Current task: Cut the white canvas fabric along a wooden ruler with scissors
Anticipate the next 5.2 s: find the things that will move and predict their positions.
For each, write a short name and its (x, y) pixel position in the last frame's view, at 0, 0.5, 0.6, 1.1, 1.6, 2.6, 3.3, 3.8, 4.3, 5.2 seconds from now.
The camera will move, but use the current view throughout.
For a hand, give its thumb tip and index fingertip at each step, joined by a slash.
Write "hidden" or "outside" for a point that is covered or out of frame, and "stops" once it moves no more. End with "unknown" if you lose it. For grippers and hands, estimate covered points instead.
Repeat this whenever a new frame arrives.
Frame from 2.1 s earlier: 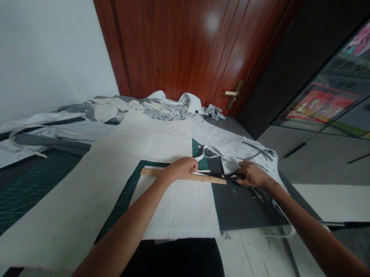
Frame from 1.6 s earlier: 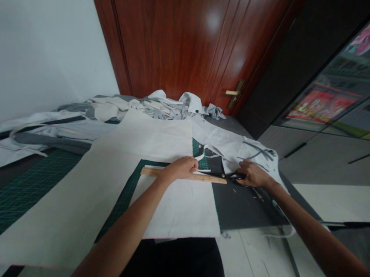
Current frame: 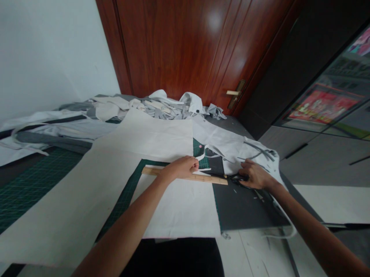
right hand: (237, 180)/(244, 180) (236, 181)/(243, 180) (235, 180)/(242, 179) (234, 180)/(241, 179) stops

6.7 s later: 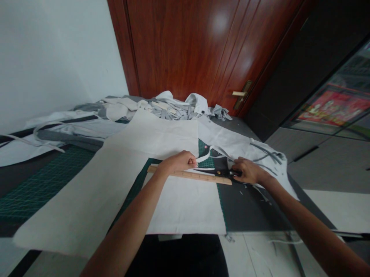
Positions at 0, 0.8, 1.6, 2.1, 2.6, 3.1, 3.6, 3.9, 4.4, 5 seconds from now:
small white canvas piece: (183, 202) (183, 201) (183, 202) (183, 201) (183, 202) (183, 201) (169, 207) stops
right hand: (232, 176)/(238, 176) (233, 176)/(238, 176) (233, 177)/(239, 176) (232, 177)/(239, 177) (232, 177)/(238, 177) (232, 177)/(237, 176) (228, 176)/(234, 175) (233, 179)/(238, 178) (234, 182)/(241, 182) (235, 183)/(241, 183)

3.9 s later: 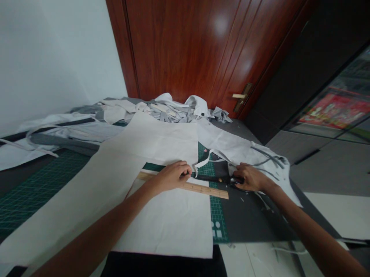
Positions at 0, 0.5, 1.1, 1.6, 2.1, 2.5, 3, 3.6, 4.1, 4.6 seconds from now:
black tailor scissors: (225, 181) (226, 184) (225, 184) (220, 182) (219, 181) (216, 180) (210, 173) stops
small white canvas piece: (168, 215) (167, 215) (168, 215) (167, 214) (168, 214) (167, 212) (168, 208) stops
left hand: (188, 176)/(190, 177) (187, 177)/(189, 179) (188, 174)/(192, 178) (191, 172)/(193, 175) (191, 175)/(191, 178) (189, 173)/(188, 177) (183, 167)/(183, 172) (187, 169)/(186, 173) stops
right hand: (234, 184)/(238, 183) (235, 188)/(242, 187) (236, 189)/(242, 188) (232, 186)/(237, 185) (230, 185)/(236, 185) (228, 184)/(234, 184) (221, 176)/(227, 176) (223, 177)/(225, 174) (222, 177)/(227, 176) (222, 178)/(227, 176)

